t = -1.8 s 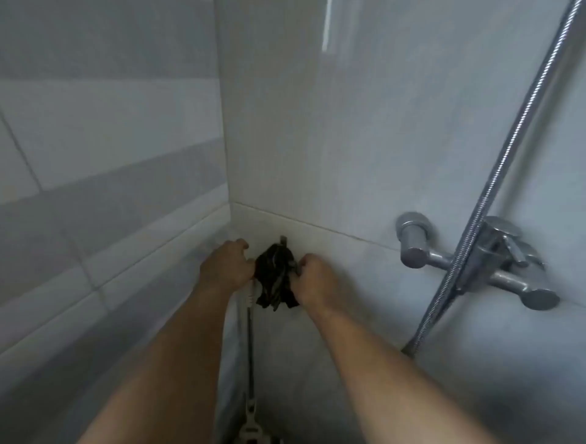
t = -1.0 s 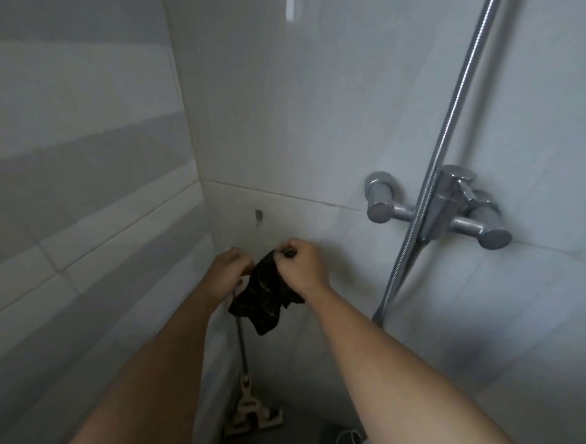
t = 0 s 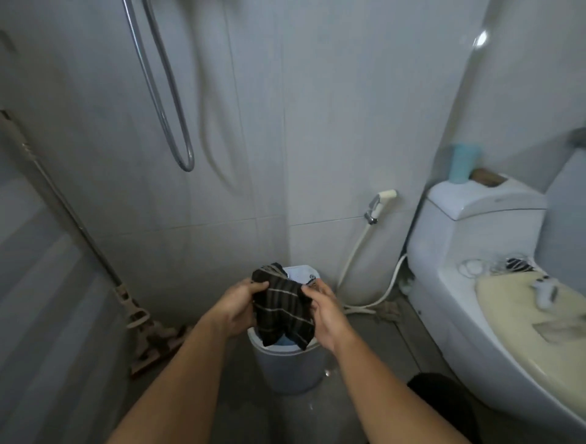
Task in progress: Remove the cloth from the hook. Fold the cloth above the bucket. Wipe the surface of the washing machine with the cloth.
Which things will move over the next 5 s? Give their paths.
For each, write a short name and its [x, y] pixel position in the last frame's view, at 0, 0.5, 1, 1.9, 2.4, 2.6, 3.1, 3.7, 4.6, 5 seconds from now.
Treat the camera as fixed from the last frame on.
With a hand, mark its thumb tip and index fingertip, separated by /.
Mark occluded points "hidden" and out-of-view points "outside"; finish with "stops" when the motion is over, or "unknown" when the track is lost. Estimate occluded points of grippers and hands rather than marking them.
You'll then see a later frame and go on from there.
dark plaid cloth: [282, 307] [285, 303] [289, 307] [279, 313] [283, 312] [289, 302] [276, 290] [275, 292] [268, 287] [253, 271]
left hand: [270, 290]/[275, 284] [262, 298]/[266, 289] [278, 303]/[278, 295] [272, 296]/[274, 287] [276, 288]/[270, 285] [269, 280]/[261, 291] [257, 284]/[276, 285] [273, 282]/[265, 272] [225, 297]/[231, 317] [237, 317]/[237, 321]
right hand: [298, 290]/[303, 282] [299, 299]/[296, 291] [297, 283]/[292, 278] [283, 301]/[286, 305] [283, 303]/[281, 311] [286, 296]/[288, 300] [277, 288]/[275, 276] [269, 289]/[270, 287] [264, 283]/[262, 279] [255, 274]/[258, 264]

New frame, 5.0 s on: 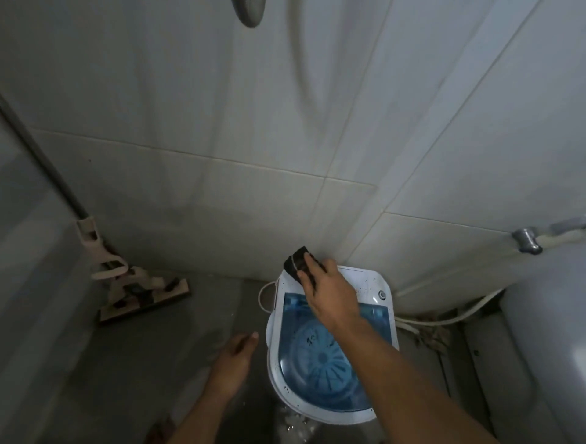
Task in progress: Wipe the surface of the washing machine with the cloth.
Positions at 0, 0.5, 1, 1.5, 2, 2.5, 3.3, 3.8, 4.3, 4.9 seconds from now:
dark plaid cloth: [299, 264] [293, 276] [301, 257] [278, 270] [280, 287] [311, 283] [309, 298] [361, 280] [360, 283] [361, 286]
left hand: [257, 332]/[255, 334] [265, 339]/[271, 325] [266, 336]/[271, 319] [266, 334]/[271, 314] [266, 335]/[275, 315] stops
right hand: [302, 272]/[308, 253] [297, 284]/[299, 264] [302, 266]/[309, 252] [287, 278]/[288, 269] [287, 305]/[286, 286] [316, 299]/[319, 282] [311, 312]/[310, 294] [361, 294]/[365, 278] [364, 295]/[363, 277] [362, 300]/[363, 283]

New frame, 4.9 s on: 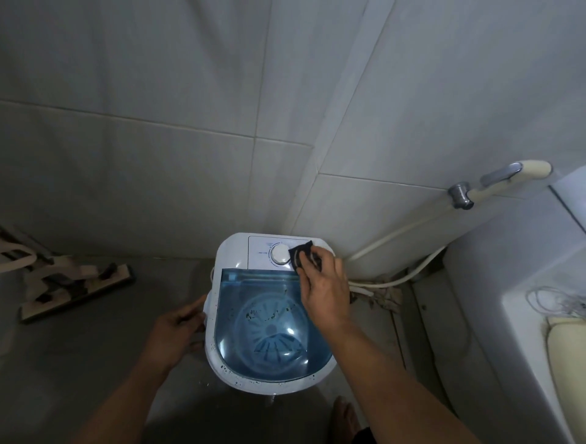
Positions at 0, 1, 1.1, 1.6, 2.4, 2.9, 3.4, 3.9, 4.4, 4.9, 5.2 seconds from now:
dark plaid cloth: [302, 255] [314, 251] [317, 244] [305, 260] [334, 327] [332, 274] [335, 351] [337, 345] [312, 395] [264, 373] [235, 358]
right hand: [304, 270]/[304, 253] [317, 260]/[313, 247] [321, 244]/[320, 233] [310, 273]/[305, 257] [340, 317]/[344, 302] [335, 261]/[335, 252] [342, 342]/[348, 327] [346, 334]/[350, 319] [310, 398]/[315, 374] [260, 390]/[265, 365] [232, 375]/[238, 352]

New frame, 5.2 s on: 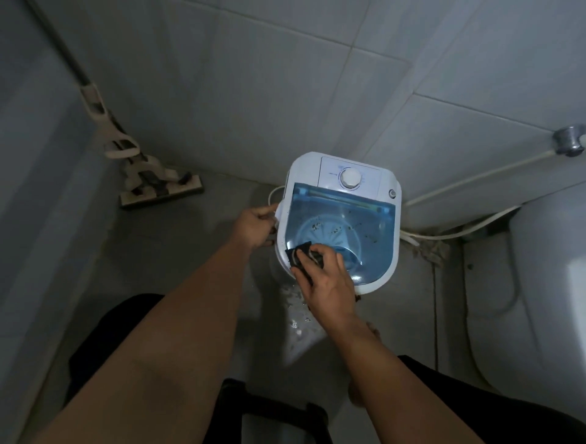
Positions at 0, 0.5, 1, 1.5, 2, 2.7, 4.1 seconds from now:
dark plaid cloth: [300, 256] [295, 257] [286, 241] [303, 192] [285, 253] [308, 253] [369, 237]
right hand: [298, 268]/[304, 253] [296, 270]/[297, 253] [286, 250]/[286, 236] [294, 175]/[297, 171] [284, 266]/[278, 258] [307, 242]/[304, 227] [376, 222]/[382, 214]

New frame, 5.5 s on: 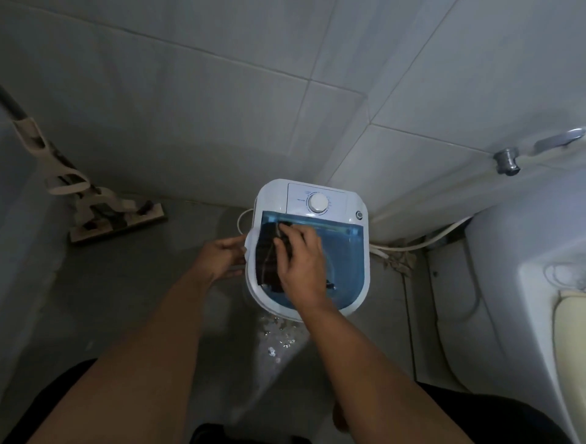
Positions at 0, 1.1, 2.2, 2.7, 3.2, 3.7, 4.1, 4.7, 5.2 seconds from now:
dark plaid cloth: [272, 257] [346, 247] [255, 219] [252, 282] [291, 356] [335, 302] [271, 294] [349, 263] [366, 267]
right hand: [281, 241]/[284, 227] [361, 235]/[367, 226] [258, 220]/[255, 208] [253, 284]/[246, 268] [292, 354]/[285, 341] [329, 310]/[333, 298] [270, 308]/[270, 292] [360, 247]/[365, 237] [363, 267]/[366, 259]

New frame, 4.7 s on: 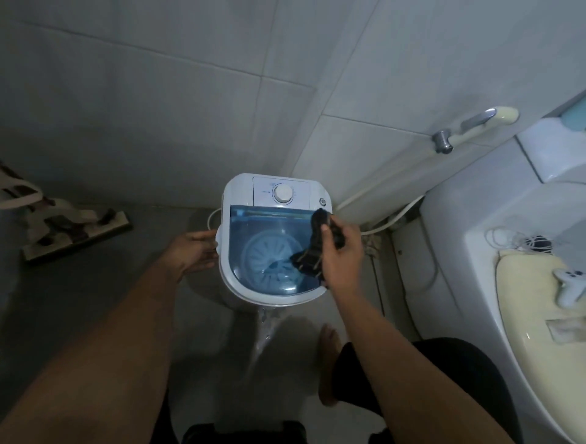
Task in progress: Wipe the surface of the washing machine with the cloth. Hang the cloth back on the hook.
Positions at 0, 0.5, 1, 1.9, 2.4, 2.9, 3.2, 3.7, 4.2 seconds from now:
dark plaid cloth: [316, 245] [333, 249] [332, 282] [272, 257] [251, 192] hidden hidden hidden hidden
left hand: [217, 245]/[221, 234] [218, 246]/[222, 234] [219, 244]/[222, 233] [205, 244]/[213, 239] [221, 124]/[205, 112] unknown
right hand: [324, 229]/[328, 219] [330, 249]/[332, 242] [334, 272]/[339, 265] [268, 234]/[271, 215] [257, 122]/[261, 40] unknown

